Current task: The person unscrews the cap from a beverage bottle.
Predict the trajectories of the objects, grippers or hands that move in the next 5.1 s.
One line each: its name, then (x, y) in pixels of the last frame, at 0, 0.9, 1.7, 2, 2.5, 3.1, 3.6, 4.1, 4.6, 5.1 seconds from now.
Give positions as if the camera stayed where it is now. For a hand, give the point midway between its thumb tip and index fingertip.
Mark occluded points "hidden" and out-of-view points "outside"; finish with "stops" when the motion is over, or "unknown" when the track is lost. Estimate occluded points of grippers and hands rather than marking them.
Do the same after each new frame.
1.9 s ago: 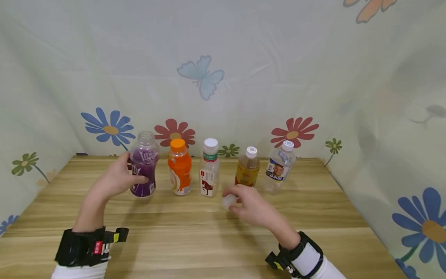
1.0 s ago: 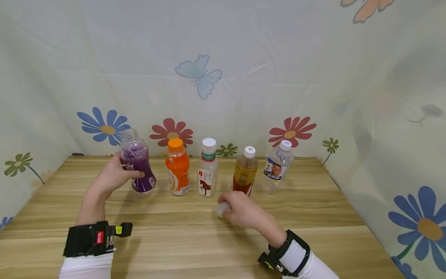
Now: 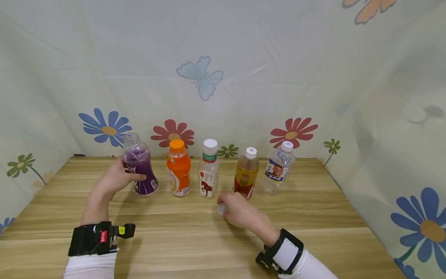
tea bottle with yellow and red label: (246, 174) (246, 174) (246, 174) (246, 174) (246, 174) (248, 174) (240, 176) (226, 184) (215, 185) (213, 188)
small white bottle cap: (251, 153) (251, 153) (251, 153) (251, 153) (251, 152) (254, 150) (248, 150) (234, 156) (226, 158) (223, 161)
left hand: (146, 164) (138, 157) (125, 143) (127, 138) (152, 147) (177, 167) (194, 177) (204, 180) (212, 181) (219, 182)
right hand: (224, 208) (241, 174) (253, 155) (251, 157) (250, 158) (252, 158) (246, 160) (232, 166) (223, 168) (221, 170)

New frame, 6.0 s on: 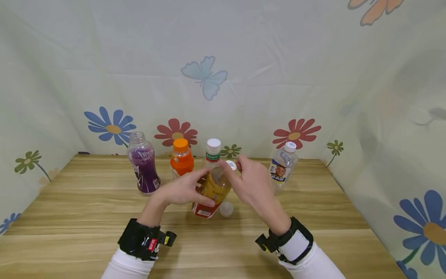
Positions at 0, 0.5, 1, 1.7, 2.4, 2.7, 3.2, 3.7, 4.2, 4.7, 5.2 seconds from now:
tea bottle with yellow and red label: (214, 191) (213, 191) (213, 192) (216, 193) (212, 197) (209, 197) (207, 198) (209, 198) (208, 197) stops
small white bottle cap: (231, 166) (231, 165) (233, 166) (234, 166) (233, 172) (231, 172) (230, 175) (231, 177) (232, 179) stops
left hand: (221, 184) (220, 185) (222, 186) (226, 188) (221, 191) (219, 191) (217, 195) (217, 198) (217, 198) (215, 196) (215, 194)
right hand: (233, 169) (232, 168) (237, 168) (237, 170) (235, 174) (232, 176) (234, 178) (238, 182) (235, 184) stops

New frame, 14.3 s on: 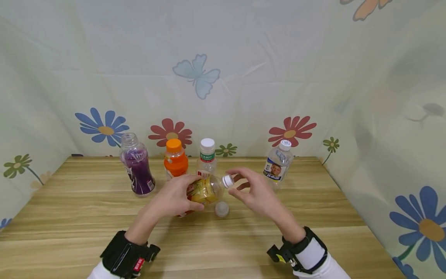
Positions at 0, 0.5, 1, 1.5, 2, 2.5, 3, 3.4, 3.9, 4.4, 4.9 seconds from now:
small white bottle cap: (228, 181) (229, 182) (228, 181) (229, 180) (229, 183) (228, 183) (229, 183) (229, 183) (230, 184) (234, 182) (237, 187)
right hand: (231, 180) (232, 181) (232, 180) (232, 178) (233, 181) (233, 182) (233, 182) (232, 180) (232, 183) (236, 181) (239, 186)

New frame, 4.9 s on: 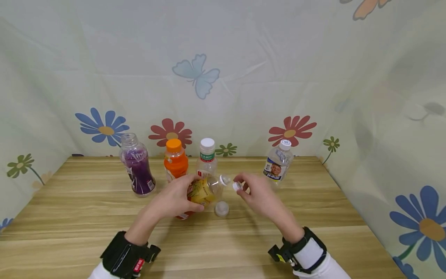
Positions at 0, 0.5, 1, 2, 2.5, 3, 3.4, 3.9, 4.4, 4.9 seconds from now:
tea bottle with yellow and red label: (199, 195) (199, 194) (200, 194) (209, 196) (212, 193) (218, 187) (225, 179) (234, 174) (242, 169) (242, 170)
small white bottle cap: (237, 187) (238, 201) (239, 208) hidden hidden hidden (238, 209) stops
left hand: (207, 192) (207, 191) (207, 190) (215, 192) (217, 190) (213, 179) (206, 170) (192, 158) (179, 152) (177, 155)
right hand: (239, 185) (239, 200) (240, 208) (219, 192) (220, 188) (224, 181) (232, 174) (242, 168) (248, 164) (248, 165)

